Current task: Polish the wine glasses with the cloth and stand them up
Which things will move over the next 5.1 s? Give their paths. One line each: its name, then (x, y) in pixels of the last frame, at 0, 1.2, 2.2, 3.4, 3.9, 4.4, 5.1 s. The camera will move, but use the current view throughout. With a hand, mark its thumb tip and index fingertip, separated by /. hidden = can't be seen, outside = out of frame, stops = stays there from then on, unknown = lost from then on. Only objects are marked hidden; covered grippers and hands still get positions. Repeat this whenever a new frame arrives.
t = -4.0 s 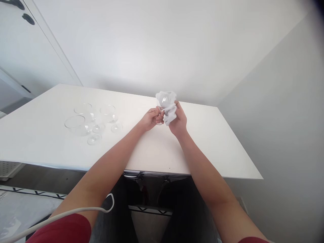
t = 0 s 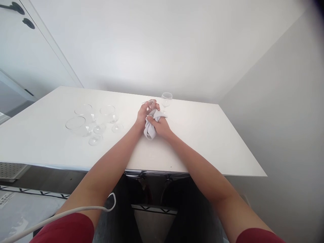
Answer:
white polishing cloth: (152, 126) (170, 111) (179, 109) (157, 125) (162, 146) (168, 151) (172, 147)
clear wine glass: (152, 109) (150, 102) (157, 107) (150, 110) (150, 111) (153, 110) (163, 113)
left hand: (148, 100)/(155, 104) (138, 96)/(147, 94) (151, 100)/(152, 99) (140, 95)/(150, 99) (147, 96)/(150, 99) (156, 102)/(156, 99) (168, 113)/(166, 104)
right hand: (147, 116)/(150, 116) (172, 105)/(169, 104) (185, 101)/(179, 104) (152, 116)/(160, 125) (144, 145)/(157, 145) (155, 133)/(153, 130) (159, 137)/(157, 136)

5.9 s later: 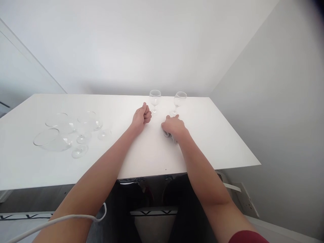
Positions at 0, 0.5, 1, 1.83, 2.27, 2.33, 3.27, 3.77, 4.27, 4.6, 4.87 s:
white polishing cloth: (170, 136) (169, 135) (170, 135) hidden hidden hidden (132, 120) (130, 112) (134, 113) (126, 117) (125, 126)
clear wine glass: (94, 124) (94, 124) (94, 124) (94, 124) (94, 124) (94, 124) (132, 105) (121, 107) (121, 108) (117, 114) (115, 122)
left hand: (147, 100)/(143, 114) (149, 103)/(144, 115) (147, 100)/(141, 115) (130, 98)/(132, 113) unknown
right hand: (166, 125)/(168, 121) (165, 123)/(168, 118) (165, 123)/(169, 118) (158, 127)/(157, 129) unknown

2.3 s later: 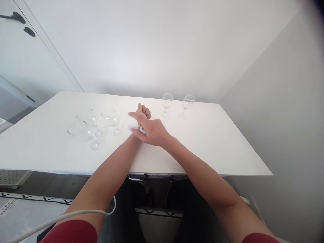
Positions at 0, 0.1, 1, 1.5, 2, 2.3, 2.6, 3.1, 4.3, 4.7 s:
white polishing cloth: hidden hidden (145, 120) (143, 113) (146, 113) (139, 117) (138, 125) (146, 132) (162, 129) (159, 126)
clear wine glass: (112, 121) (112, 121) (146, 106) (136, 107) (135, 108) (131, 113) (130, 121) (134, 122) (152, 120) (156, 126)

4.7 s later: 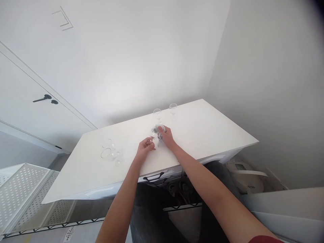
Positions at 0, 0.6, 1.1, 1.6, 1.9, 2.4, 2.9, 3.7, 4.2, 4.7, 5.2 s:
white polishing cloth: (157, 134) (157, 134) (151, 133) (157, 136) (157, 135) (149, 138) (151, 139) (148, 145) (155, 138) (158, 135) (152, 143)
clear wine glass: (155, 135) (155, 136) (152, 137) (157, 139) (155, 134) (146, 135) (146, 135) (140, 141) (141, 135) (146, 134) (147, 134)
left hand: (155, 145)/(153, 142) (150, 141)/(150, 149) (150, 142)/(149, 149) (156, 146)/(154, 151) (153, 142)/(153, 148) (147, 141)/(147, 147) (148, 139)/(150, 144) (141, 139)/(140, 134) (144, 134)/(136, 130) (148, 130)/(142, 127) (150, 131)/(147, 127)
right hand: (159, 126)/(160, 133) (159, 125)/(154, 129) (150, 139)/(147, 139) (157, 130)/(162, 134) (159, 124)/(152, 133) (151, 134)/(153, 138) (153, 131)/(150, 137) (146, 144)/(147, 144) (156, 128)/(152, 131) (158, 127)/(157, 132) (149, 135)/(146, 137)

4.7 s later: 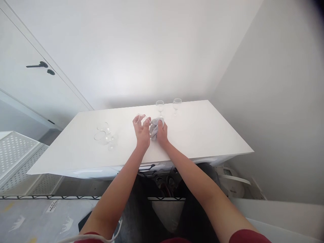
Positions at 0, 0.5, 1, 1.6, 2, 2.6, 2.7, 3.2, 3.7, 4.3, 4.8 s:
white polishing cloth: (156, 128) (149, 134) (152, 132) (152, 132) (162, 135) (176, 139) (178, 140) (163, 136) (161, 145) (150, 162) (156, 174)
clear wine glass: (145, 124) (146, 124) (143, 122) (140, 122) (150, 123) (160, 120) (161, 119) (160, 121) stops
clear wine glass: (104, 140) (104, 140) (104, 140) (104, 140) (104, 140) (104, 140) (104, 140) (104, 140) (109, 140) (143, 165) (147, 175)
left hand: (148, 120)/(142, 116) (150, 122)/(147, 117) (145, 122)/(140, 115) (147, 121)/(139, 116) (155, 124)/(148, 116) (131, 158)/(133, 161) (117, 171)/(118, 177) (100, 161)/(94, 159) (116, 144)/(111, 140) (143, 167)/(141, 156) (147, 178)/(150, 167)
right hand: (158, 119)/(155, 124) (148, 126)/(144, 127) (157, 119)/(152, 124) (153, 132)/(151, 132) (152, 141)/(148, 136) (164, 140)/(161, 129) (165, 140)/(161, 129) (160, 144)/(160, 137) (165, 156)/(156, 152) (151, 166)/(151, 159) (161, 176)/(156, 158)

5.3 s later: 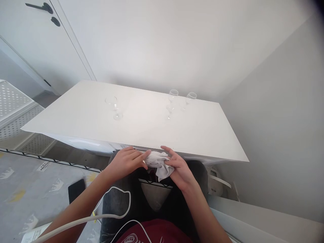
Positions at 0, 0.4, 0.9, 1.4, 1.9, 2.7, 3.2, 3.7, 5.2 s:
white polishing cloth: (160, 165) (176, 156) (160, 169) (179, 150) (166, 155) (157, 155) (145, 175) (153, 164) (179, 160)
clear wine glass: (150, 159) (139, 149) (163, 149) (157, 148) (157, 154) (154, 140) (145, 152) (141, 155) (183, 130)
left hand: (148, 164)/(150, 156) (138, 155)/(138, 145) (159, 158)/(154, 155) (155, 151)/(154, 147) (153, 158)/(156, 153) (152, 145)/(150, 147) (153, 147)/(150, 146) (153, 155)/(147, 146) (184, 139)/(178, 120)
right hand: (163, 163)/(161, 148) (177, 154)/(177, 151) (155, 160)/(157, 149) (176, 153)/(173, 151) (161, 145)/(159, 150) (158, 146)/(154, 148) (143, 164)/(142, 165) (159, 151)/(152, 151) (181, 149)/(175, 136)

